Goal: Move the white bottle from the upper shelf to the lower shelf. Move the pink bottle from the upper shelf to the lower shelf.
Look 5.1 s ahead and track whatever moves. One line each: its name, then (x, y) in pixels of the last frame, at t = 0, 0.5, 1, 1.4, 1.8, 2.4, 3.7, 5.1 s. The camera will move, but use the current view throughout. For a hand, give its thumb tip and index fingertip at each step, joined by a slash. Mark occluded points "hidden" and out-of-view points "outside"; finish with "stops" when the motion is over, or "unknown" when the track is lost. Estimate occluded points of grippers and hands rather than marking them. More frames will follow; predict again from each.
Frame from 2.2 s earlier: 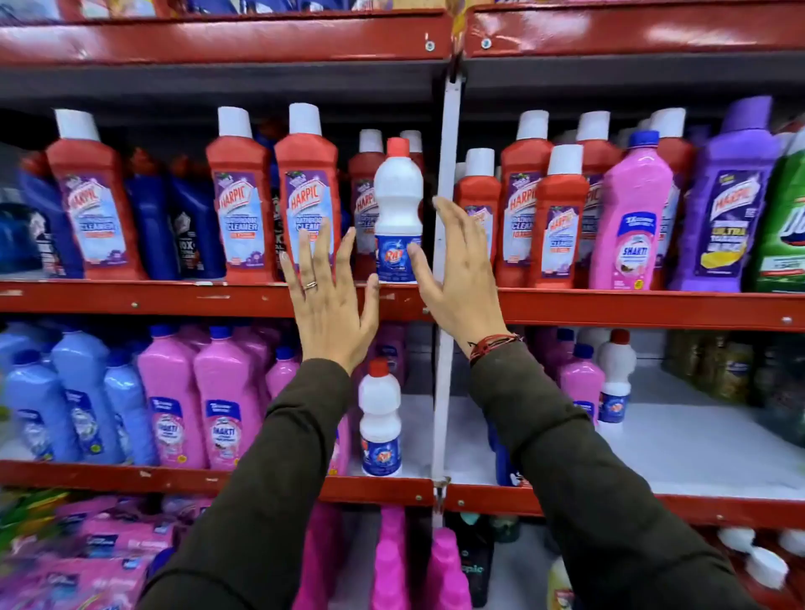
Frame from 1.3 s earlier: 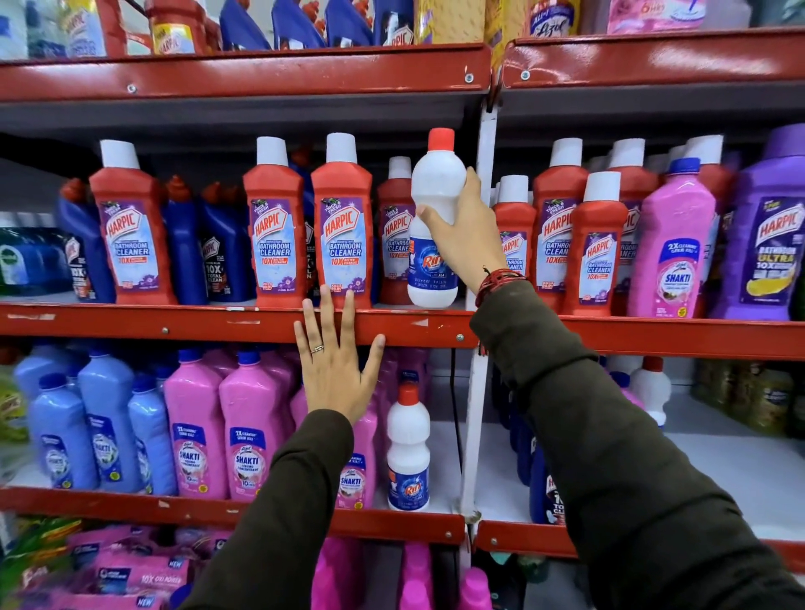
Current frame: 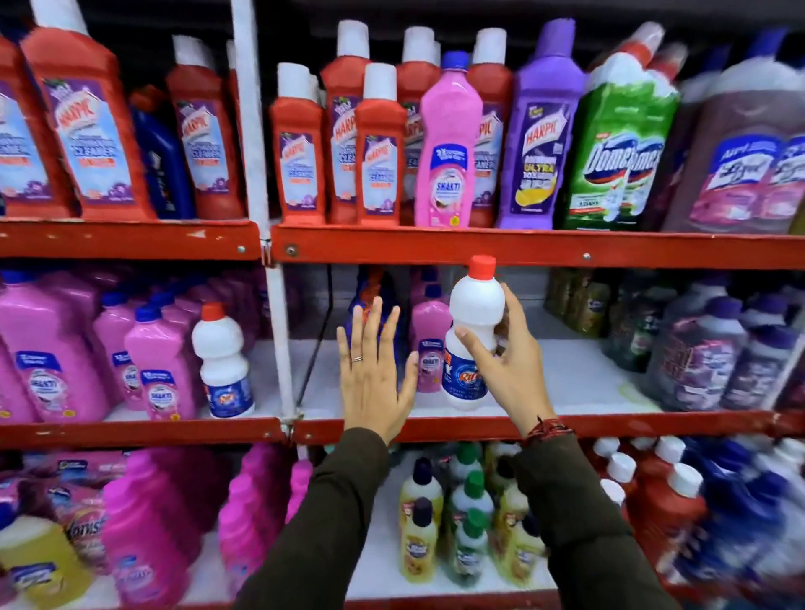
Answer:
white bottle with red cap: (473, 333) (504, 341) (493, 337) (483, 336) stops
white bottle with red cap: (223, 362) (223, 362) (223, 362) (223, 362) (223, 362) (223, 362) (239, 355) (509, 360)
left hand: (410, 352)/(390, 309) (461, 402)/(441, 367) (460, 403)/(439, 370) (462, 404)/(441, 369) (430, 412)/(421, 371) (228, 428)/(216, 392) (177, 420)/(146, 395) (465, 431)/(443, 403)
right hand: (462, 331)/(498, 283) (492, 346)/(516, 311) (484, 343)/(505, 310) (489, 349)/(515, 317) (459, 383)/(478, 349) (267, 403)/(280, 370) (239, 358)/(265, 343) (495, 362)/(510, 345)

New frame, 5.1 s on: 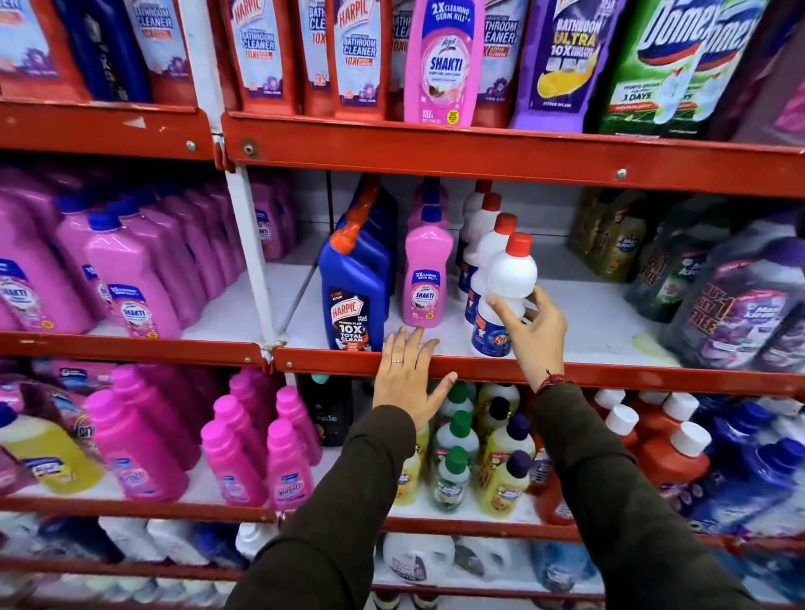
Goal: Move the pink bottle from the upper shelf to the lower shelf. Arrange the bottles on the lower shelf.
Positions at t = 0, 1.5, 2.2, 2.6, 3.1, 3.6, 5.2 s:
white bottle with red cap: (503, 297) (381, 270) stops
pink Shakti bottle with blue cap: (444, 50) (450, 1) outside (452, 103) (428, 273) (427, 292) (419, 286)
left hand: (452, 370)/(433, 339) (332, 142)/(300, 82) (327, 147)/(290, 83) (324, 220)/(289, 167) (331, 310)/(310, 275) (343, 337)/(324, 318) (328, 318)/(315, 290)
right hand: (492, 298)/(513, 281) (400, 25)/outside outside (396, 109)/(517, 26) (389, 284)/(458, 241) (393, 303)/(450, 272) (399, 317)/(399, 310)

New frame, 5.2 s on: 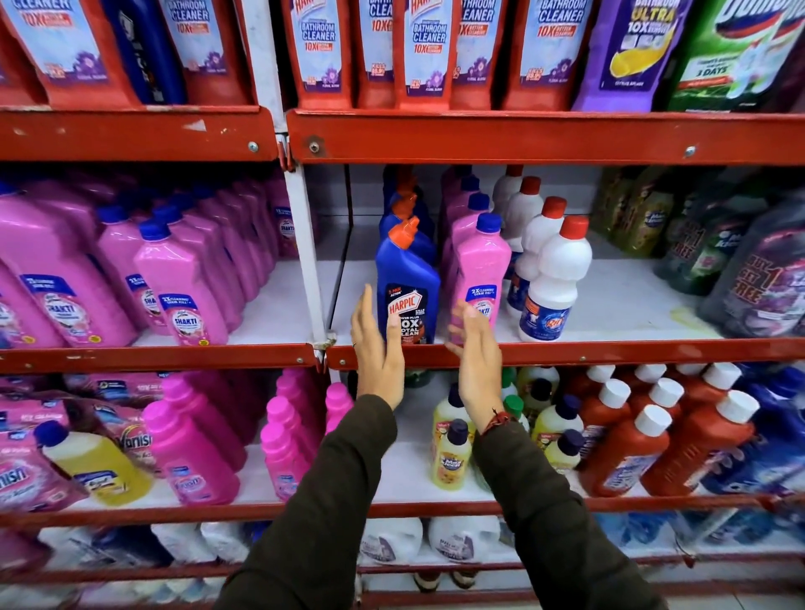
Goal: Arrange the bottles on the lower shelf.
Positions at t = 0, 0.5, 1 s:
pink Shakti bottle with blue cap: (479, 277) (453, 284) (485, 281)
right hand: (465, 309)/(455, 302) (485, 289)/(478, 285) (523, 292)/(497, 286)

